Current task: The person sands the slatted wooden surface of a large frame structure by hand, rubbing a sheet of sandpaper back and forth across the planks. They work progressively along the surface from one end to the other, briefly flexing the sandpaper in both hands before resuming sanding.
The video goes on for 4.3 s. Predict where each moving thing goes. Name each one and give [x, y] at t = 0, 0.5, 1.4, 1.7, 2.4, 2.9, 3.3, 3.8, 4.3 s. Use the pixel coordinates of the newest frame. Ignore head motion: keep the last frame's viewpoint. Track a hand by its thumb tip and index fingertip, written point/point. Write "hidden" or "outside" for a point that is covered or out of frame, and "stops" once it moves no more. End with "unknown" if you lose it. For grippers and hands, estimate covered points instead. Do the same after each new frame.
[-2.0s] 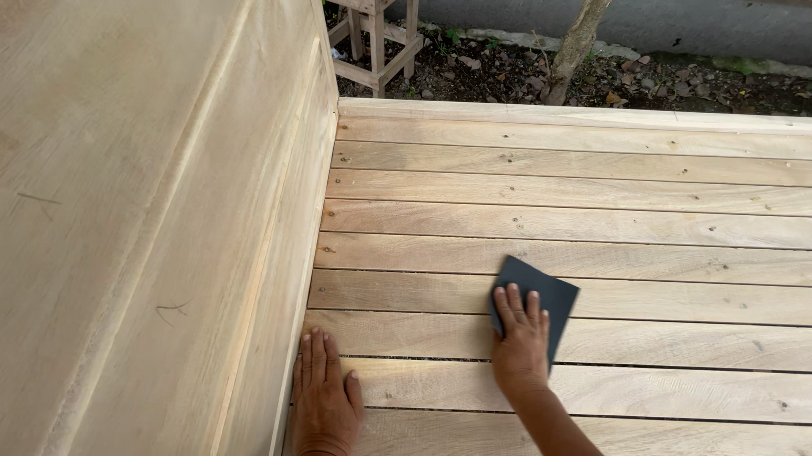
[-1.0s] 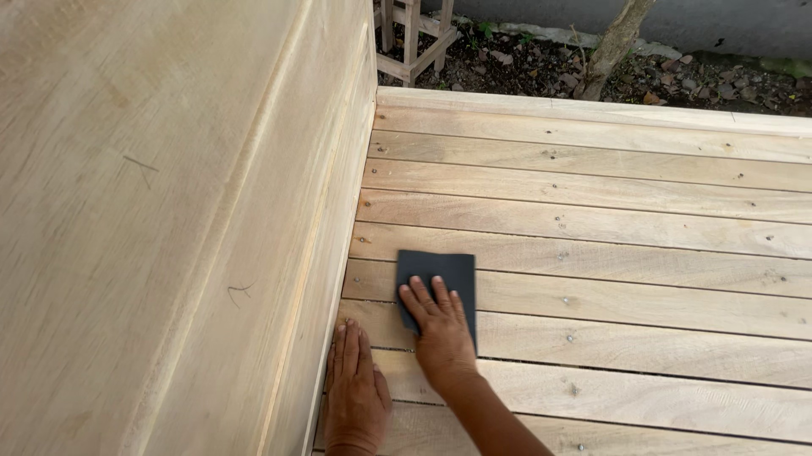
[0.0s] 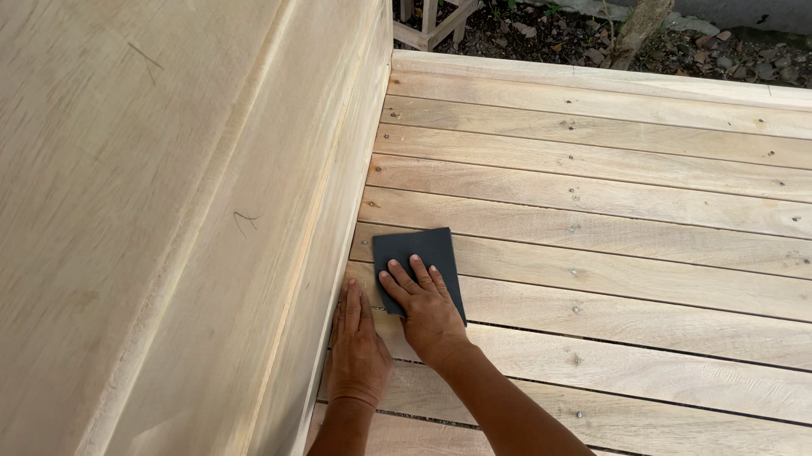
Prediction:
dark sandpaper sheet: [417, 274] [569, 314] [422, 286] [417, 286] [412, 275] [536, 302] [583, 358] [482, 348] [515, 353]
left hand: [373, 319]/[358, 275] [374, 314]/[360, 267] [369, 317]/[363, 271] [370, 319]/[361, 273] [366, 314]/[360, 272] [370, 307]/[362, 268] [368, 289]/[363, 273] [357, 249]/[360, 236] [450, 269]/[445, 257]
right hand: [395, 306]/[374, 263] [526, 327]/[525, 281] [401, 320]/[377, 268] [398, 313]/[371, 267] [393, 304]/[369, 263] [498, 310]/[494, 264] [537, 357]/[541, 308] [455, 370]/[434, 309] [486, 382]/[471, 326]

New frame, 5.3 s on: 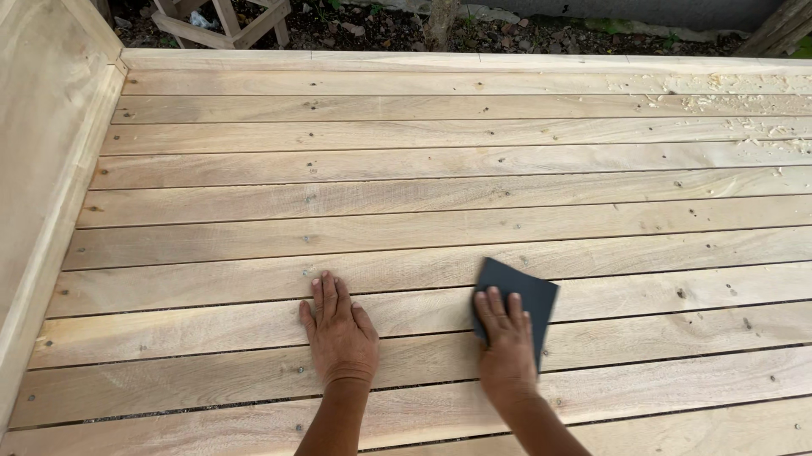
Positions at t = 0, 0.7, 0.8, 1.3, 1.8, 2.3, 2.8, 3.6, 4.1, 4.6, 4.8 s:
dark sandpaper sheet: [514, 309] [447, 300] [451, 299] [455, 313] [508, 321] [551, 332] [490, 325] [458, 317] [410, 303] [444, 322] [496, 319]
right hand: [488, 327]/[476, 277] [430, 325]/[419, 284] [437, 334]/[420, 290] [437, 348]/[418, 299] [486, 352]/[467, 303] [530, 367]/[508, 318] [469, 351]/[448, 306] [439, 351]/[418, 305] [403, 346]/[378, 306] [424, 357]/[406, 308] [483, 352]/[460, 308]

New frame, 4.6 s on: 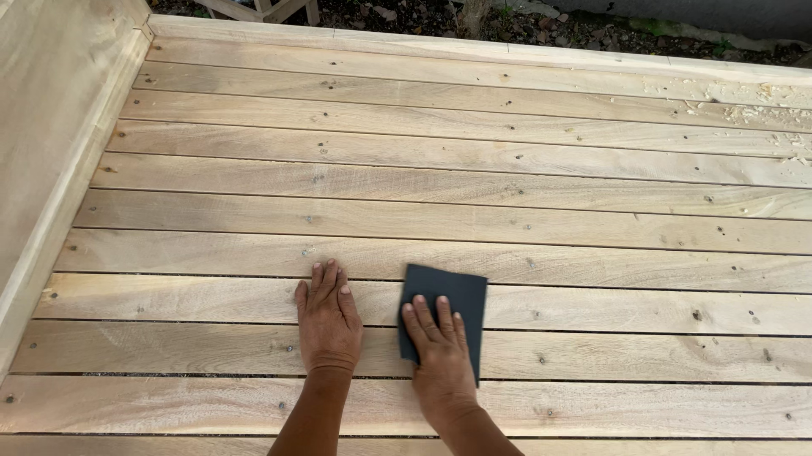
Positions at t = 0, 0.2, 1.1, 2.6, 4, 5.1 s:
dark sandpaper sheet: [443, 318] [497, 320] [553, 270] [403, 220] [649, 231] [527, 212]
left hand: [347, 267]/[341, 246] [344, 268]/[341, 246] [353, 269]/[342, 244] [373, 243]/[354, 207] [463, 241]/[442, 206] [464, 251]/[441, 220]
right hand: [419, 350]/[406, 299] [480, 352]/[461, 306] [511, 270]/[518, 232] [379, 243]/[364, 205] [607, 235]/[604, 204] [494, 241]/[492, 202]

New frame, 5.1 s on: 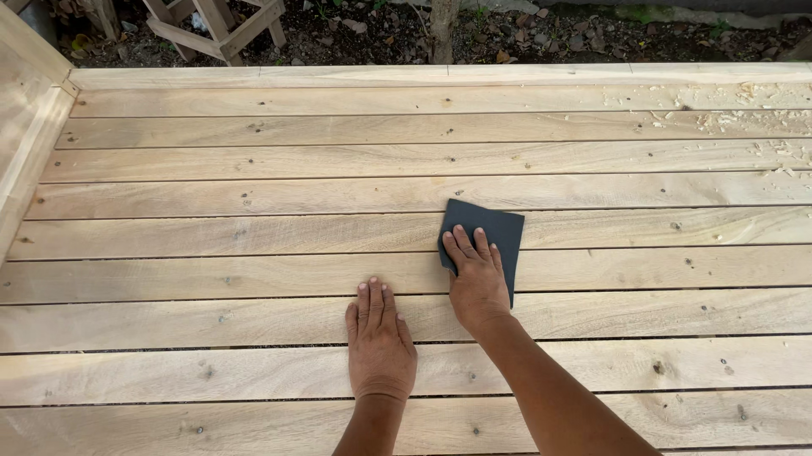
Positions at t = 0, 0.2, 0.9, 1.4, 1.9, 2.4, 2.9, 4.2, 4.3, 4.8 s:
dark sandpaper sheet: [481, 246] [486, 296] [485, 281] [481, 284] [478, 268] [461, 261] [666, 281] [554, 312] [468, 316] [506, 316]
left hand: [404, 299]/[383, 264] [406, 297]/[383, 263] [406, 298]/[384, 263] [407, 297]/[385, 261] [407, 299]/[385, 266] [406, 298]/[384, 262] [403, 300]/[381, 265] [393, 297]/[379, 267] [390, 296]/[380, 268] [369, 309]/[364, 270]
right hand: [448, 279]/[443, 236] [458, 316]/[442, 262] [454, 301]/[442, 256] [454, 312]/[439, 265] [454, 307]/[444, 263] [422, 294]/[419, 250] [612, 264]/[624, 236] [519, 329]/[519, 284] [446, 353]/[439, 305] [469, 334]/[471, 287]

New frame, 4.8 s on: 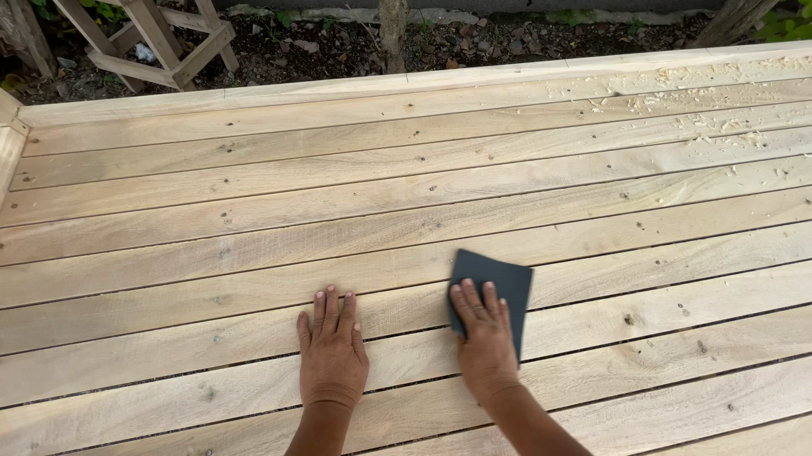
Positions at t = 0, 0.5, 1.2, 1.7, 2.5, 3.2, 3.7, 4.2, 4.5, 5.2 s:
dark sandpaper sheet: [490, 300] [635, 306] [633, 303] [745, 278] [606, 338] [574, 322] [563, 339] [694, 278] [537, 309] [522, 253]
left hand: [362, 310]/[352, 274] [350, 321]/[345, 279] [430, 293]/[404, 260] [490, 281]/[466, 252] [484, 285]/[462, 254] [483, 286]/[460, 258] stops
right hand: [458, 322]/[454, 278] [589, 298]/[593, 271] [598, 314]/[597, 278] [690, 273]/[693, 245] [595, 368]/[566, 322] [565, 356]/[542, 316] [556, 370]/[524, 327] [658, 302]/[651, 267] [548, 340]/[515, 305] [514, 283]/[498, 248]

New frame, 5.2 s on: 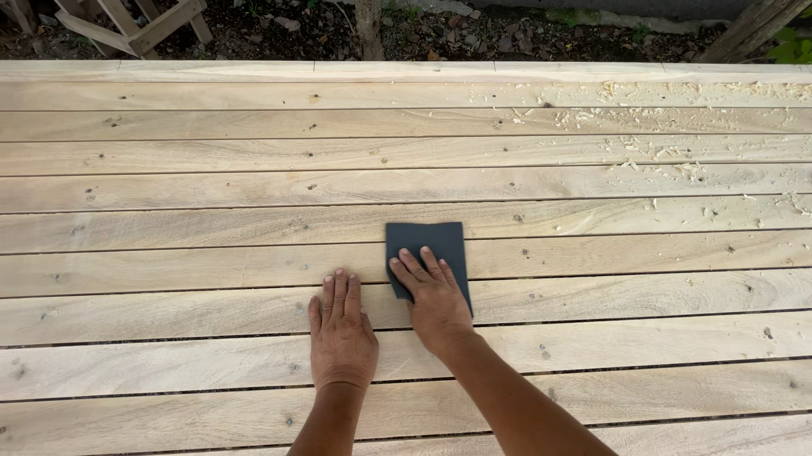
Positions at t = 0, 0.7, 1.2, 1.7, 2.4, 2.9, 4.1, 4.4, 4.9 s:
dark sandpaper sheet: [428, 265] [534, 257] [436, 268] [463, 271] [615, 265] [574, 272] [721, 255] [715, 263] [712, 251]
left hand: [363, 301]/[351, 263] [365, 305]/[348, 270] [362, 306]/[344, 269] [365, 298]/[342, 263] [535, 297]/[489, 265] [521, 294]/[476, 266] [514, 300]/[470, 272] [516, 297]/[471, 270] [524, 295]/[476, 267]
right hand: [413, 295]/[403, 256] [500, 271]/[499, 234] [424, 304]/[409, 262] [452, 303]/[438, 264] [585, 283]/[577, 251] [562, 308]/[546, 270] [679, 280]/[682, 248] [677, 283]/[675, 251] [672, 274]/[667, 248]

